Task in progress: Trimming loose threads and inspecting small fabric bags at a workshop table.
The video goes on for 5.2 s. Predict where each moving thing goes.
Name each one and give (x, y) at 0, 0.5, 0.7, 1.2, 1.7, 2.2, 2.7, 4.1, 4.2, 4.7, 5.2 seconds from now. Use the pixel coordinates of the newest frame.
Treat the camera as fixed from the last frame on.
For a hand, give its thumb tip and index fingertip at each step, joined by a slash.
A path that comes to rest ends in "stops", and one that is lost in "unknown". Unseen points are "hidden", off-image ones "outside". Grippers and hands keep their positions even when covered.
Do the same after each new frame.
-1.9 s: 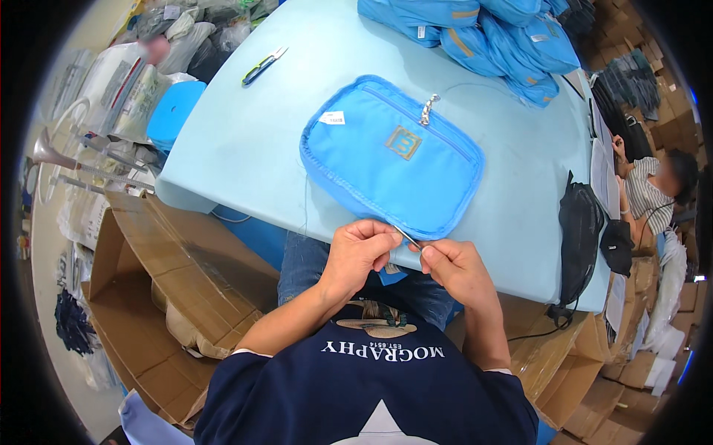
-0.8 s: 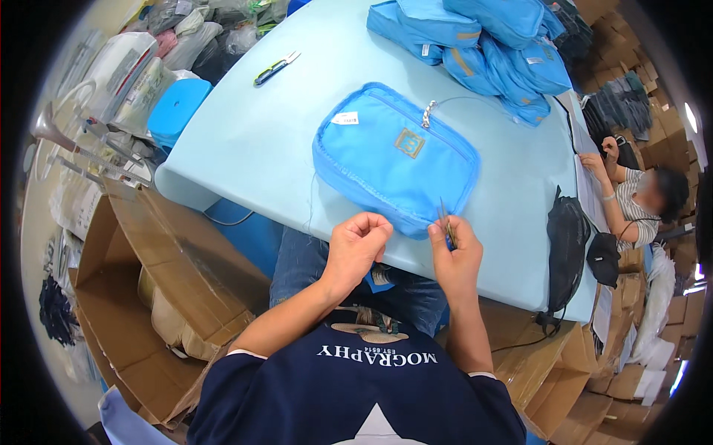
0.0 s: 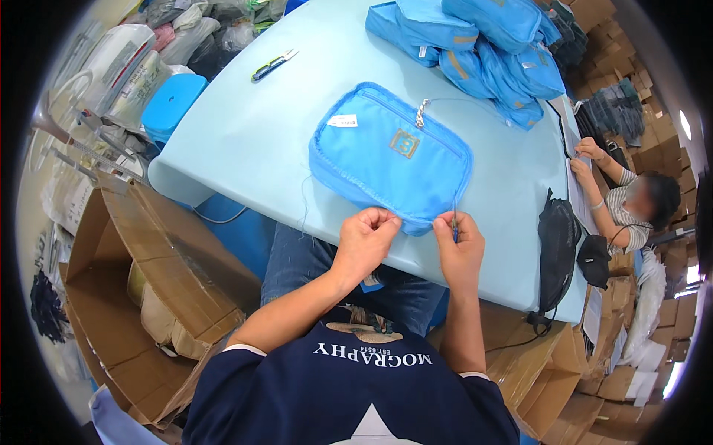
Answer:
blue and green thread snips: (455, 222) (410, 243) (410, 241) (403, 235) (437, 266) (434, 235) (462, 229) (435, 253) (429, 251) (426, 245) (423, 244)
left hand: (400, 217)/(400, 224) (391, 221)/(392, 231) (392, 222)/(390, 233) (386, 223)/(387, 232) (391, 222)/(408, 213) (395, 207)/(397, 198) (413, 238)/(411, 243) (408, 238)/(410, 240) (407, 239)/(409, 242) stops
right hand: (439, 222)/(440, 220) (414, 250)/(404, 250) (412, 246)/(403, 248) (406, 242)/(397, 243) (438, 274)/(431, 266) (435, 249)/(446, 226) (453, 235)/(457, 216) (444, 256)/(430, 261) (437, 255)/(426, 262) (431, 248)/(421, 260) (428, 247)/(418, 258)

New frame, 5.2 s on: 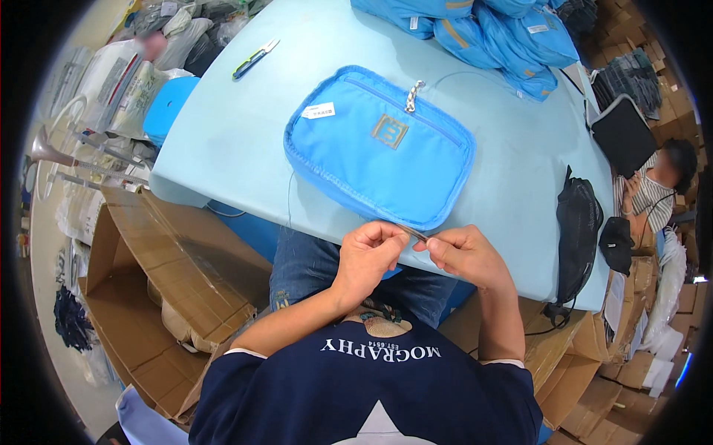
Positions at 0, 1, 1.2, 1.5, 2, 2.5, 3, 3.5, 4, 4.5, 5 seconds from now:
blue zippered fabric pouch: (380, 148) (384, 146) (393, 143) (399, 126) (413, 95) (419, 104) (415, 117) (435, 133) (436, 143) stops
blue and green thread snips: (423, 238) (477, 181) (488, 171) (502, 139) (503, 117) (501, 116) (503, 131) (519, 112) (518, 120) (445, 217) (424, 204)
left hand: (406, 237)/(406, 240) (287, 153)/(270, 129) (333, 134)/(323, 110) (332, 76)/(328, 91) (335, 29)/(337, 41) (373, 73)/(373, 63) (359, 76)/(363, 72) (397, 154)/(400, 134) (399, 182)/(402, 177) (391, 193)/(388, 184) (396, 198)/(399, 198)
right hand: (429, 241)/(420, 252) (451, 180)/(465, 190) (467, 171)/(476, 181) (486, 132)/(489, 136) (492, 107)/(487, 113) (491, 109)/(481, 110) (487, 131)/(482, 133) (503, 114)/(498, 113) (504, 127)/(499, 128) (451, 231)/(441, 221) (431, 210)/(426, 220)

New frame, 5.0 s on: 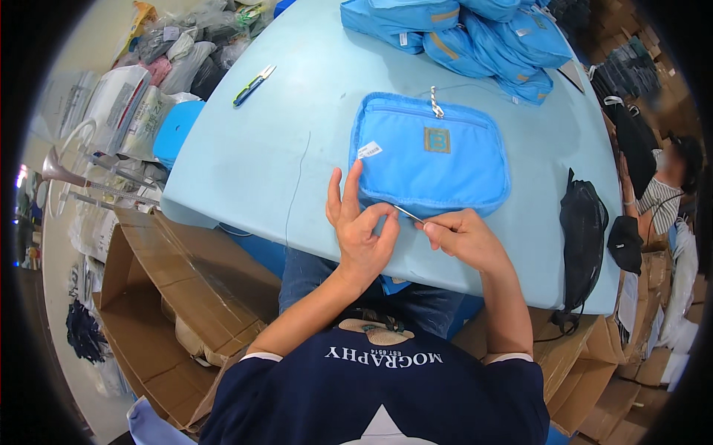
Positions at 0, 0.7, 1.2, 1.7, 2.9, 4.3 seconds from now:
blue zippered fabric pouch: (430, 155) (430, 155) (433, 153) (375, 148) (381, 168) (391, 172)
blue and green thread snips: (420, 220) (438, 242) (497, 194) (543, 207) (402, 236) (465, 255)
left hand: (392, 216)/(394, 216) (366, 246)/(368, 241) (436, 192)/(441, 182) (343, 158)/(357, 161) (366, 195)/(361, 195) (403, 229)/(405, 227)
right hand: (426, 226)/(424, 236) (446, 244)/(434, 241) (488, 194)/(504, 177) (526, 199)/(529, 187) (404, 250)/(415, 223) (460, 266)/(473, 242)

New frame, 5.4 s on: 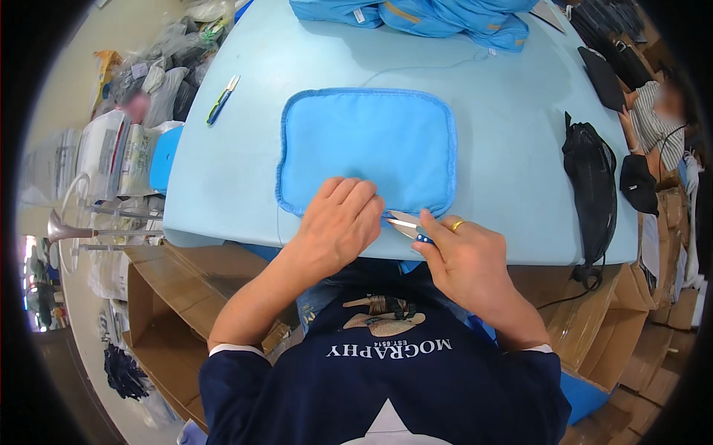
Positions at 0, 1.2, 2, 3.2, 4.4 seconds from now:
blue zippered fabric pouch: (367, 157) (368, 156) (371, 154) (331, 132) (333, 126)
blue and green thread snips: (416, 229) (411, 231) (496, 218) (380, 215) (467, 107)
left hand: (373, 214)/(379, 205) (380, 222)/(384, 211) (416, 237)/(419, 229) (350, 215)/(344, 215) (243, 147)/(247, 146)
right hand: (424, 244)/(428, 216) (419, 247)/(424, 218) (488, 233)/(495, 210) (383, 218)/(382, 224) (445, 103)/(452, 114)

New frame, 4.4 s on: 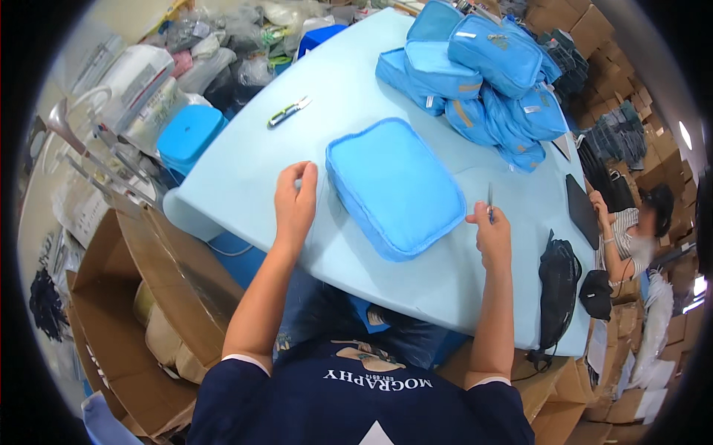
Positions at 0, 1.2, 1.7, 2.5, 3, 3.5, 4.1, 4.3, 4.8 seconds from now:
blue zippered fabric pouch: (396, 189) (446, 215) (443, 216) (450, 215) (448, 214) (447, 214) (443, 216) (439, 214) (499, 218)
blue and green thread snips: (490, 211) (511, 216) (518, 247) (436, 258) (431, 258) (432, 259) (500, 270) (446, 275) (574, 242)
left hand: (313, 168)/(311, 168) (397, 198)/(405, 193) (413, 244)/(412, 244) (416, 232)/(417, 231) (416, 235)/(418, 234) unknown
right hand: (477, 203)/(476, 212) (503, 209)/(498, 211) (506, 241)/(506, 241) (442, 273)/(448, 253) (435, 272)/(442, 256) (435, 272)/(442, 256) (478, 274)/(496, 263) (446, 275)/(454, 263) (564, 232)/(561, 232)

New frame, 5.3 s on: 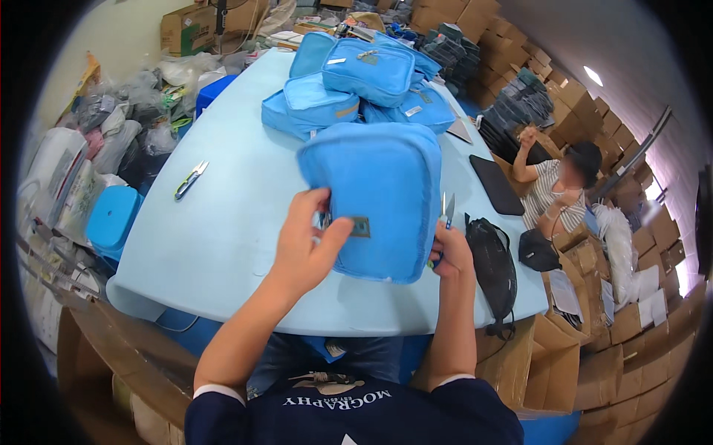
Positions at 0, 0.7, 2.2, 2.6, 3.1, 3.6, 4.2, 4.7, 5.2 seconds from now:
blue zippered fabric pouch: (374, 202) (329, 213) (331, 212) (322, 209) (305, 218) (303, 220) (298, 223) stops
blue and green thread snips: (446, 225) (398, 336) (377, 257) (403, 247) (378, 281) (370, 286) (323, 271) stops
left hand: (347, 226)/(334, 195) (343, 202)/(347, 203) (317, 339)/(310, 338) (343, 256)/(348, 245) (273, 271)/(276, 260) (283, 289)/(287, 282) (296, 271)/(290, 269) stops
right hand: (435, 214)/(432, 227) (396, 347)/(393, 332) (372, 262)/(374, 248) (404, 251)/(399, 253) (370, 283)/(370, 276) (364, 288)/(366, 280) (325, 276)/(321, 257) (320, 276)/(314, 257) (322, 273)/(311, 258)

